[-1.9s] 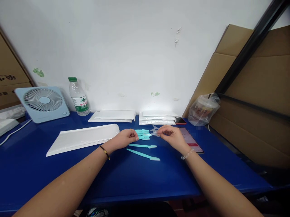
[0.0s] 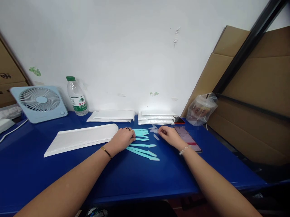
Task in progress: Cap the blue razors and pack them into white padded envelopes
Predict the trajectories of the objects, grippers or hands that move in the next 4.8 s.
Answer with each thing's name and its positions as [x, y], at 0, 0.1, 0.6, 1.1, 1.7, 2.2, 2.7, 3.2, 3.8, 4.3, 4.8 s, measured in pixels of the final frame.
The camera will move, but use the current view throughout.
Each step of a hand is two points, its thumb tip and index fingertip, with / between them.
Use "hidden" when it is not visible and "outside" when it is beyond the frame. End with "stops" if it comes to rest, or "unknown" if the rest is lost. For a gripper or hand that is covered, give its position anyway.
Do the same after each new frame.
blue razor: hidden hidden hidden [139, 135] [141, 137] [142, 137] [142, 137] [144, 142] [144, 142] [144, 142] hidden
left hand: [135, 138]/[133, 140] [135, 138]/[133, 140] [137, 139]/[135, 142] [134, 136]/[135, 135] [134, 136]/[133, 140] [136, 136]/[134, 139] [136, 136]/[134, 138] [140, 139]/[139, 139] [135, 135]/[133, 137] [135, 132]/[133, 136] [139, 135]/[138, 140]
right hand: [159, 132]/[159, 134] [158, 133]/[158, 135] [153, 139]/[150, 139] [157, 137]/[158, 137] [154, 137]/[155, 138] [154, 137]/[155, 138] [155, 136]/[156, 138] [155, 138]/[154, 139] [156, 134]/[155, 135] [153, 134]/[152, 135] [152, 137]/[150, 138]

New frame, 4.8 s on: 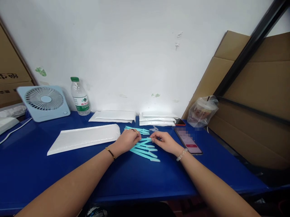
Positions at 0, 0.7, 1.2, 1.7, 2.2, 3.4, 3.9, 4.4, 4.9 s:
left hand: [140, 136]/[139, 141] [135, 133]/[135, 135] [137, 132]/[136, 136] [139, 133]/[138, 138] [136, 133]/[137, 132] [140, 132]/[138, 135] [133, 132]/[133, 135] [132, 132]/[133, 135] [135, 133]/[135, 136]
right hand: [152, 138]/[151, 139] [161, 139]/[163, 140] [156, 136]/[155, 136] [154, 138]/[153, 138] [158, 132]/[157, 132] [153, 134]/[150, 135] [153, 134]/[153, 134] [152, 134]/[151, 134] [150, 135]/[149, 136]

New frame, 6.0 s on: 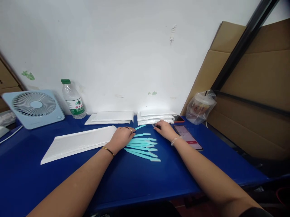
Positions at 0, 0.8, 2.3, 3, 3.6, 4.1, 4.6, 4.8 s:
bunch of blue razors: hidden hidden [143, 148] [143, 148] [141, 145] [143, 144] [142, 144] [145, 133]
blue razor: [138, 128] [141, 133] [142, 135] [141, 135] hidden hidden hidden hidden
left hand: [135, 133]/[136, 132] [132, 135]/[135, 135] [135, 136]/[136, 138] [135, 142]/[137, 139] [137, 150]/[137, 143] [138, 149]/[138, 144] [138, 146]/[137, 143] [150, 148]/[145, 148]
right hand: [156, 127]/[155, 127] [153, 132]/[153, 132] [153, 134]/[152, 134] [149, 135]/[148, 135] [149, 154]/[144, 142] [149, 147]/[145, 143] [147, 148]/[144, 140] [148, 155]/[142, 127]

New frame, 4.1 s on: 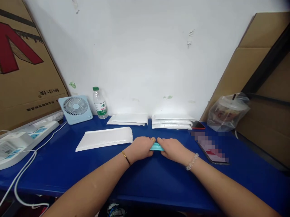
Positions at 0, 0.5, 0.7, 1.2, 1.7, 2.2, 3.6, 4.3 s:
white padded envelope: [106, 138] [106, 138] [106, 138] [103, 138] [122, 130] [120, 139] [127, 137] [120, 140]
bunch of blue razors: [156, 146] [156, 147] [159, 136] [171, 134] [183, 115] [141, 91] hidden hidden
left hand: [152, 151]/[152, 146] [152, 148]/[151, 145] [163, 152]/[158, 151] [122, 151]/[127, 124] [128, 125]/[136, 111] [125, 137]/[141, 124] [131, 115]/[142, 114] [142, 153]/[140, 158]
right hand: [163, 151]/[159, 146] [161, 152]/[158, 143] [161, 157]/[156, 129] [164, 129]/[163, 131] [177, 104]/[175, 117] [125, 90]/[129, 103] [147, 118]/[147, 119] [150, 151]/[146, 152]

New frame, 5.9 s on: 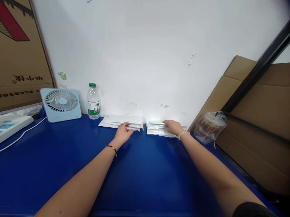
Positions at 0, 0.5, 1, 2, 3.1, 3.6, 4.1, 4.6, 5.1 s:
white padded envelope: [122, 121] [124, 121] [120, 119] [103, 111] [108, 139] stops
bunch of blue razors: hidden hidden hidden [142, 149] [163, 160] stops
pair of blue razors: hidden hidden hidden hidden [151, 149] [154, 143] [154, 142] [154, 143] [147, 139]
left hand: [134, 130]/[131, 125] [145, 132]/[137, 123] unknown
right hand: [167, 127]/[163, 123] [162, 131]/[158, 127] [154, 160]/[155, 135] [148, 152]/[144, 142] [156, 152]/[154, 149] [159, 141]/[155, 141] [158, 142]/[156, 139] [158, 143]/[156, 140] [165, 140]/[164, 138]

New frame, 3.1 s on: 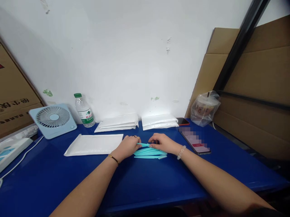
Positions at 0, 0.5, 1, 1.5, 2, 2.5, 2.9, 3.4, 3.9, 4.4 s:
pair of blue razors: [144, 145] [145, 138] [146, 137] [146, 138] [139, 135] [143, 139] stops
blue razor: hidden hidden hidden hidden hidden hidden [149, 147] [148, 140] [143, 137] [143, 138]
left hand: [141, 144]/[140, 146] [142, 138]/[141, 144] [142, 137]/[141, 143] [142, 137]/[141, 143] [137, 136]/[136, 142] [143, 143]/[142, 139] [147, 148]/[143, 150] [146, 144]/[142, 145] [139, 139]/[138, 139] [140, 140]/[140, 136]
right hand: [150, 145]/[149, 143] [151, 135]/[148, 135] [150, 136]/[149, 134] [150, 137]/[149, 135] [157, 132]/[157, 131] [157, 136]/[156, 132] [157, 148]/[155, 146] [156, 142]/[155, 140] [158, 134]/[158, 134] [158, 150]/[160, 147]

